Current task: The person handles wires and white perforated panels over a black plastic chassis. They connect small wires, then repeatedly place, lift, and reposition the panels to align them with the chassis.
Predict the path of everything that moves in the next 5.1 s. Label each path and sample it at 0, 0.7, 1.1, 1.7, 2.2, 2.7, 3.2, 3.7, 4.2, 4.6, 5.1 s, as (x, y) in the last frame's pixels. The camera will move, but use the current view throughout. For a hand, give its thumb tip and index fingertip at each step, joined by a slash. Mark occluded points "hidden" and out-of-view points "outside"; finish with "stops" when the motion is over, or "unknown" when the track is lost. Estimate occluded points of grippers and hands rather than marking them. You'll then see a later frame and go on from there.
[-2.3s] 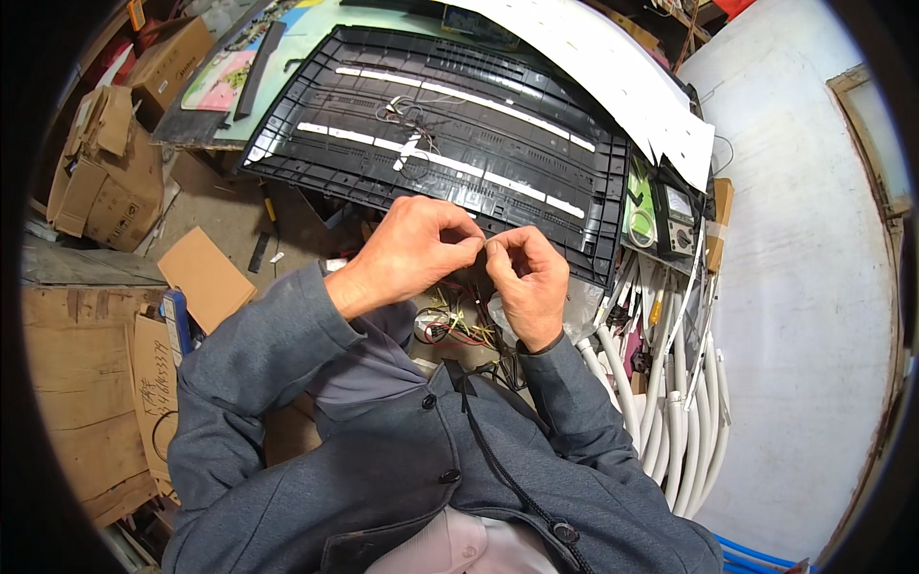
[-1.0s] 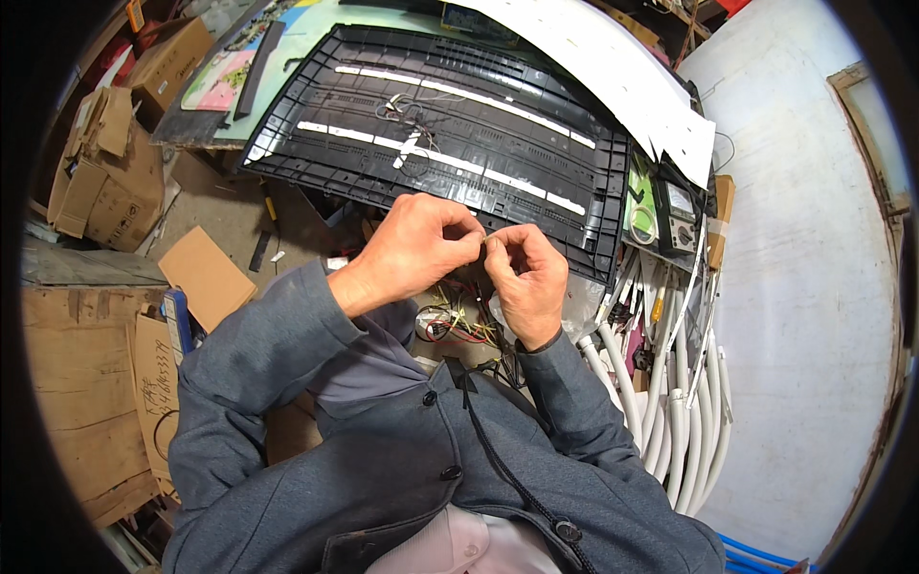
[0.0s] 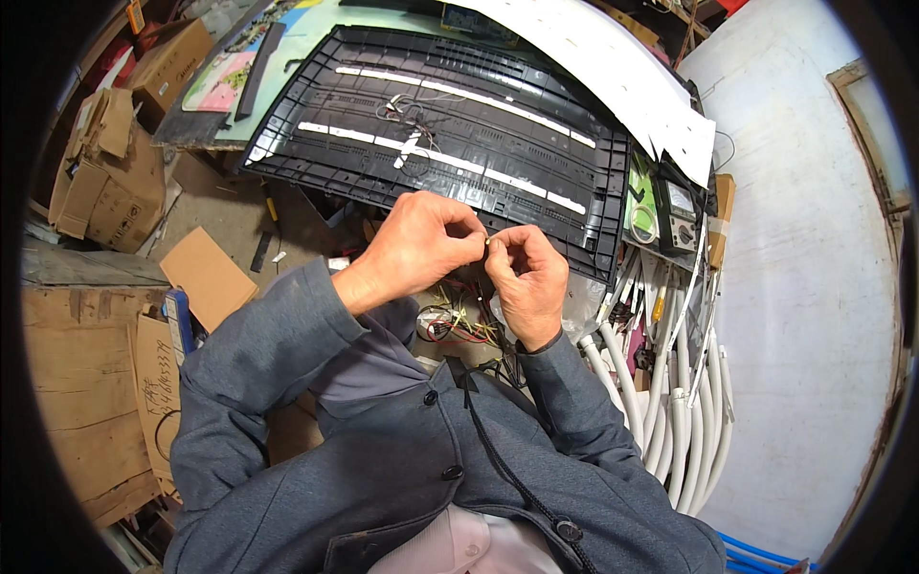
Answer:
short thin black wire: (487, 243) (469, 180) (505, 178) (533, 123) (527, 138) (525, 150) (530, 141) (533, 117) (525, 107) (515, 115) (516, 117)
left hand: (478, 242)/(478, 239) (464, 170)/(464, 179) (496, 170)/(495, 178) (556, 218)/(553, 191) (509, 161)/(505, 163) (511, 131)/(518, 145) (509, 138)/(515, 152) (537, 190)/(539, 189) (576, 263)/(570, 259) (527, 213)/(518, 195) (529, 170)/(512, 138)
right hand: (490, 247)/(495, 245) (511, 316)/(514, 310) (503, 190)/(518, 175) (535, 119)/(533, 123) (533, 133)/(528, 131) (533, 167)/(524, 142) (547, 149)/(546, 148) (549, 124)/(550, 125) (528, 109)/(533, 112) (520, 112)/(523, 110) (521, 115)/(522, 109)

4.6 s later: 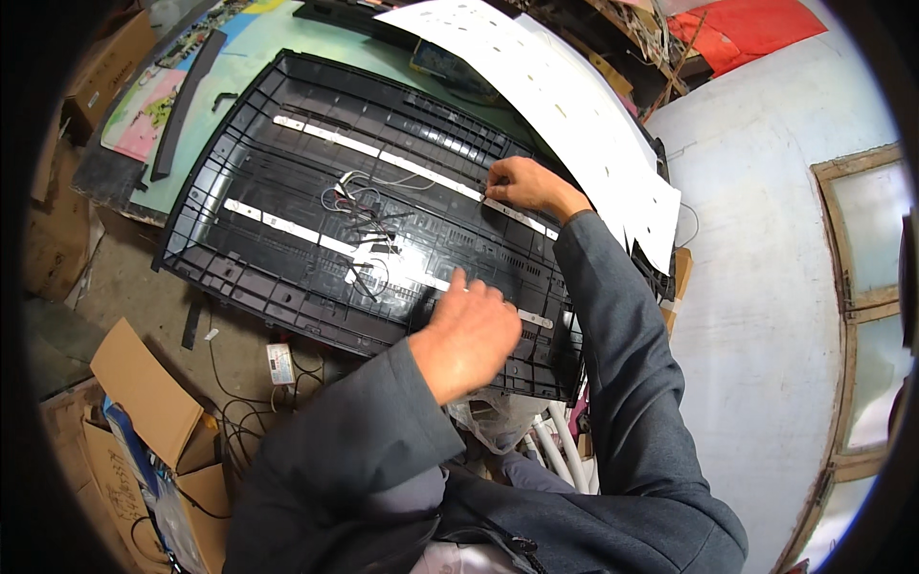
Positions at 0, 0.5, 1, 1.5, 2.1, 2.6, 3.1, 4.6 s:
short thin black wire: (484, 197) (484, 198) (484, 199) (485, 195) (483, 188) (484, 192) (505, 182) (474, 196)
left hand: (499, 346)/(490, 321) (496, 272)/(479, 229) (502, 268)/(481, 222) (506, 261)/(483, 221) (510, 257)/(485, 214) (513, 262)/(486, 213) (513, 263)/(489, 206) (463, 199)/(463, 186)
right hand: (491, 195)/(494, 190) (490, 197)/(492, 187) (490, 199)/(492, 189) (489, 196)/(494, 186) (494, 190)/(493, 184) (490, 190)/(493, 183) (509, 183)/(515, 191) (483, 199)/(477, 205)

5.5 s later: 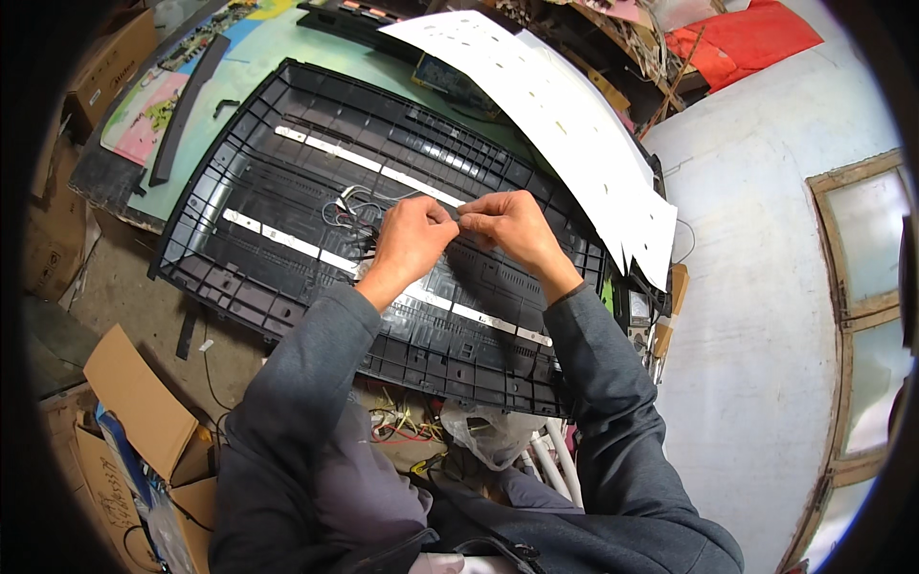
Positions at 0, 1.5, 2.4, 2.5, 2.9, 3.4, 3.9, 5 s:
short thin black wire: (458, 215) (443, 197) (443, 196) (446, 197) (441, 198) (439, 203) (446, 205) hidden
left hand: (444, 224)/(439, 223) (443, 220)/(448, 226) (450, 249)/(446, 206) (452, 250)/(447, 206) (451, 252)/(442, 209) (450, 386)/(456, 337) (468, 513)/(477, 479) (450, 472)/(448, 470)
right hand: (467, 221)/(462, 217) (456, 191)/(455, 188) (450, 192)/(461, 182) (449, 191)/(463, 180) (447, 190)/(451, 186) (445, 205)/(452, 198) (449, 208)/(453, 190) (483, 284)/(484, 278)

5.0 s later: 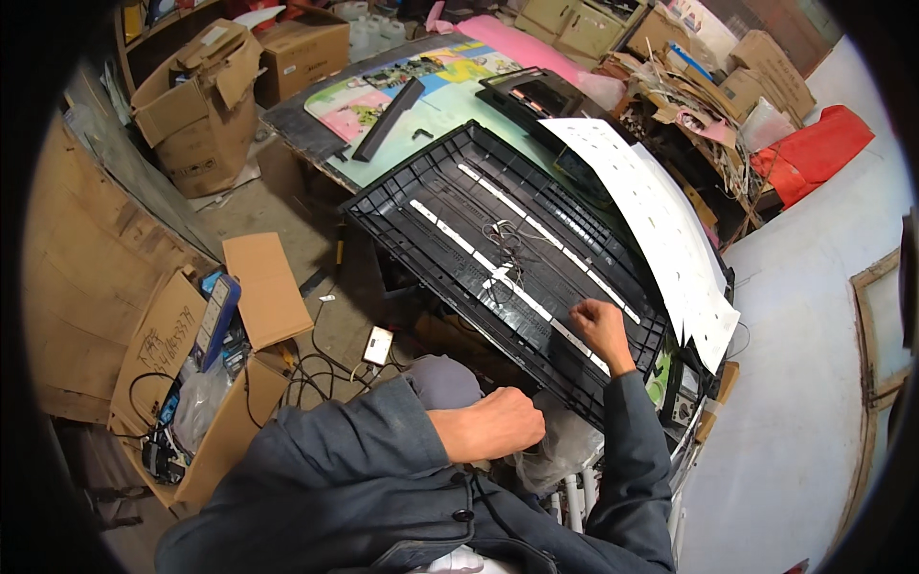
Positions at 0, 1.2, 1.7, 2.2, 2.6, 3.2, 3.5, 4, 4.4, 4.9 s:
left hand: (510, 434)/(509, 432) (487, 469)/(496, 463) (494, 468)/(505, 465) (492, 468)/(501, 467) (487, 472)/(500, 467) (488, 459)/(499, 454) (491, 452)/(501, 447) (500, 439)/(509, 429) (492, 445)/(495, 437) (500, 449)/(504, 441)
right hand: (575, 315)/(576, 313) (466, 400)/(471, 398) (468, 402)/(471, 400) (465, 404)/(469, 400) (462, 403)/(467, 400) (459, 401)/(461, 399) (459, 402)/(465, 400) (478, 389)/(476, 382) (629, 291)/(618, 290) (671, 289)/(655, 285)

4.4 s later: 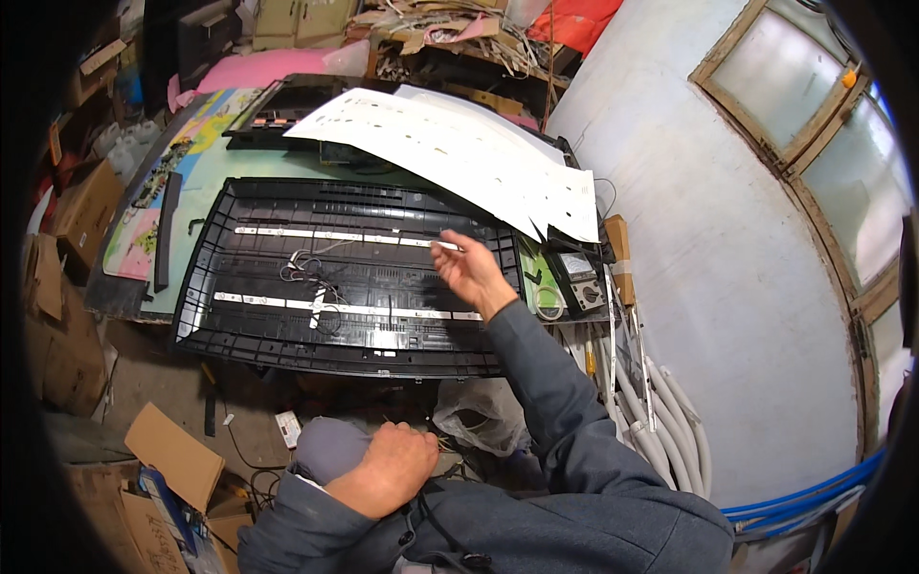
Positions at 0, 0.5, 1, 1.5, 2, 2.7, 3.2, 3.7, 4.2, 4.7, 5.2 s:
white perforated reflector sheet: (459, 148) (459, 148) (455, 146) (462, 144) (454, 135) (368, 228) (372, 265) (346, 268) (349, 274) (357, 265) (357, 269)
left hand: (421, 458)/(418, 449) (430, 458)/(429, 448) (442, 461)/(435, 457) (434, 460)/(431, 451) (433, 453)/(430, 446) (230, 273)/(251, 266) (225, 311)/(221, 299) (204, 321)/(199, 308) (208, 331)/(202, 333) (201, 327)/(202, 332) (217, 322)/(219, 331)
right hand: (449, 232)/(439, 238) (503, 196)/(485, 202) (500, 188)/(482, 190) (480, 190)/(476, 189) (486, 173)/(483, 165) (475, 310)/(468, 311) (487, 343)/(474, 348) (535, 338)/(535, 327) (531, 330)/(533, 319) (527, 329)/(532, 319) (514, 330)/(521, 335)

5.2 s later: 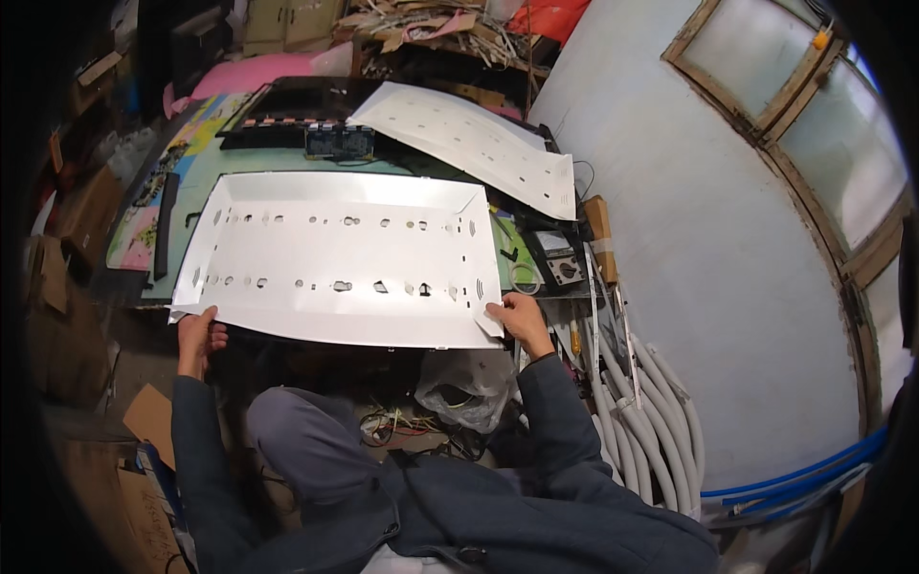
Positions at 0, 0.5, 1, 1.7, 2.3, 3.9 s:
white perforated reflector sheet: (342, 255) (338, 258) (331, 252) (267, 242) (120, 444) hidden
left hand: (211, 308)/(213, 317) (235, 311)/(238, 314) (238, 305)/(244, 291) (135, 285)/(136, 274) unknown
right hand: (489, 307)/(498, 312) (492, 309)/(494, 298) (506, 301)/(504, 287) (498, 281)/(499, 263) (269, 482)/(244, 459) (378, 393)/(365, 391)

